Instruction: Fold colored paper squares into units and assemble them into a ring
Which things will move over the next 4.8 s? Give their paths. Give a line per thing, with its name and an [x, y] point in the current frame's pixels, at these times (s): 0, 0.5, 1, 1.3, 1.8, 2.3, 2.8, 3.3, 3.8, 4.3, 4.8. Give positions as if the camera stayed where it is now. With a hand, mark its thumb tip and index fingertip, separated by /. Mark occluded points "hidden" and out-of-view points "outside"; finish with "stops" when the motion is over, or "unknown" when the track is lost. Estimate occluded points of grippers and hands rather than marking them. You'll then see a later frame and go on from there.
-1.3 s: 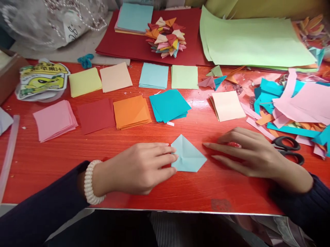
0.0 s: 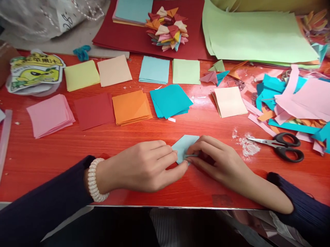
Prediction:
light blue origami paper: [185, 148] [186, 149] [188, 153] [186, 152] [183, 155] [184, 150] stops
left hand: [175, 171]/[183, 165] [177, 177]/[180, 166] [175, 176]/[174, 166] [174, 153]/[181, 146] [178, 168]/[182, 149] [176, 163]/[176, 154] [174, 177]/[176, 159] [174, 177]/[179, 161] [174, 173]/[178, 161] stops
right hand: [191, 157]/[191, 157] [199, 175]/[188, 166] [211, 147]/[199, 135] [203, 163]/[192, 153] [200, 162]/[186, 155] [200, 161]/[191, 159] [192, 158]/[186, 157] [187, 154]/[187, 152] [201, 169]/[192, 161] [201, 161]/[199, 155] [199, 156]/[203, 160]

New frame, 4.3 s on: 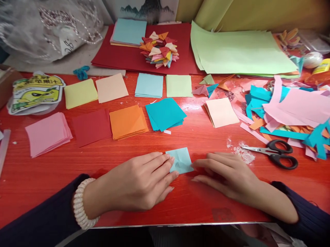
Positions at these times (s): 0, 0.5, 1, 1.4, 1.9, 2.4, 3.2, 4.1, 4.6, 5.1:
light blue origami paper: [180, 161] [180, 160] [179, 160] [181, 156] [182, 152] [182, 151] stops
left hand: [172, 186]/[177, 174] [170, 186]/[175, 174] [168, 180]/[175, 173] [173, 175]/[177, 167] [174, 158]/[178, 155] [180, 152]/[175, 151] [179, 150]/[174, 151] [177, 149]/[174, 149] [177, 149]/[173, 150] [169, 151]/[181, 138]
right hand: [197, 173]/[196, 168] [196, 167]/[201, 172] [198, 175]/[188, 167] [192, 173]/[187, 164] [192, 164]/[188, 161] [191, 155]/[192, 156] [200, 163]/[190, 152] [196, 164]/[192, 151] [197, 166]/[188, 157] [205, 158]/[197, 149]

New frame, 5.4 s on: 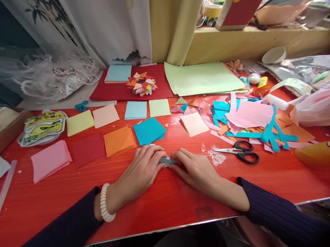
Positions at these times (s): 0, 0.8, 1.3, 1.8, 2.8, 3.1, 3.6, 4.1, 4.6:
left hand: [164, 163]/[167, 155] [165, 159]/[167, 162] [166, 165]/[165, 157] [166, 165]/[165, 161] [163, 162]/[168, 160] [163, 165]/[166, 165] [161, 167]/[165, 166] [163, 168]/[167, 163] [160, 172]/[167, 165]
right hand: [173, 163]/[173, 161] [176, 161]/[175, 155] [176, 162]/[176, 163] [175, 161]/[173, 156] [178, 160]/[171, 158] [177, 166]/[172, 164] [180, 166]/[173, 162] [180, 166]/[173, 162] [178, 169]/[175, 161]

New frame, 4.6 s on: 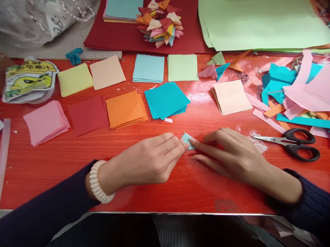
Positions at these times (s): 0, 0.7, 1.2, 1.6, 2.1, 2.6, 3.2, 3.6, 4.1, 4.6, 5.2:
light blue origami paper: [188, 141] [192, 148] [215, 148] [199, 147] [201, 141] [201, 139] [225, 138] [216, 141] [221, 147] [220, 146] [212, 140]
left hand: [177, 155]/[186, 148] [191, 148]/[189, 141] [207, 141]/[207, 141] [186, 150]/[189, 146] [187, 141]/[192, 141] [194, 138]/[194, 141] [211, 143]/[203, 125] [202, 138]/[202, 139] [198, 141]/[212, 135] [187, 143]/[214, 146] [205, 137]/[204, 139]
right hand: [199, 154]/[196, 143] [203, 147]/[196, 138] [205, 148]/[207, 157] [204, 157]/[198, 145] [204, 148]/[196, 146] [206, 144]/[199, 145] [215, 135]/[206, 131] [206, 145]/[205, 149] [212, 140]/[205, 143] [214, 138]/[202, 138] [207, 148]/[197, 123]

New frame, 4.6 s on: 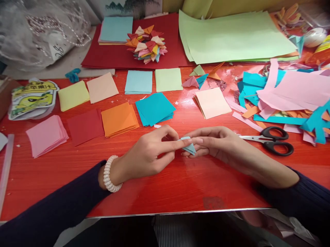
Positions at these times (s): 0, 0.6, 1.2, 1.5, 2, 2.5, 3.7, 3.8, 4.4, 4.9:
light blue origami paper: [189, 146] [185, 141] [183, 146] [183, 151] [184, 148] [185, 146] [229, 52] [208, 81] stops
pale peach paper square: [213, 102] [213, 102] [213, 102] [213, 102] [213, 102] [213, 102] [213, 102] [213, 102] [211, 103] [185, 147]
left hand: [172, 146]/[195, 148] [186, 140]/[187, 142] [184, 146]/[184, 152] [191, 151]/[180, 158] [191, 154]/[179, 160] [186, 149]/[175, 155] [174, 132]/[175, 132] [173, 132]/[175, 132] [172, 133]/[175, 136] [172, 154]/[175, 152]
right hand: [193, 140]/[185, 141] [188, 149]/[180, 128] [185, 156]/[188, 162] [183, 159]/[189, 167] [186, 163]/[190, 169] [191, 154]/[193, 163] [230, 74]/[217, 78] [236, 68]/[224, 67] [211, 110]/[208, 92] [190, 166]/[183, 130]

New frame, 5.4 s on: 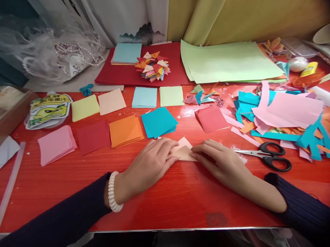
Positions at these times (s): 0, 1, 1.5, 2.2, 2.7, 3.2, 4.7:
pale peach paper square: [184, 151] [181, 143] [181, 143] [180, 143] [181, 144] [180, 144] [179, 164]
left hand: [178, 156]/[178, 148] [176, 154]/[180, 147] [175, 155]/[179, 147] [175, 153]/[179, 148] [176, 154]/[178, 150] [181, 166]/[184, 154] [161, 154]/[168, 158]
right hand: [197, 153]/[192, 155] [196, 167]/[183, 156] [195, 167]/[182, 156] [194, 167]/[182, 156] [194, 169]/[181, 158] [193, 172]/[186, 157] [193, 178]/[189, 176]

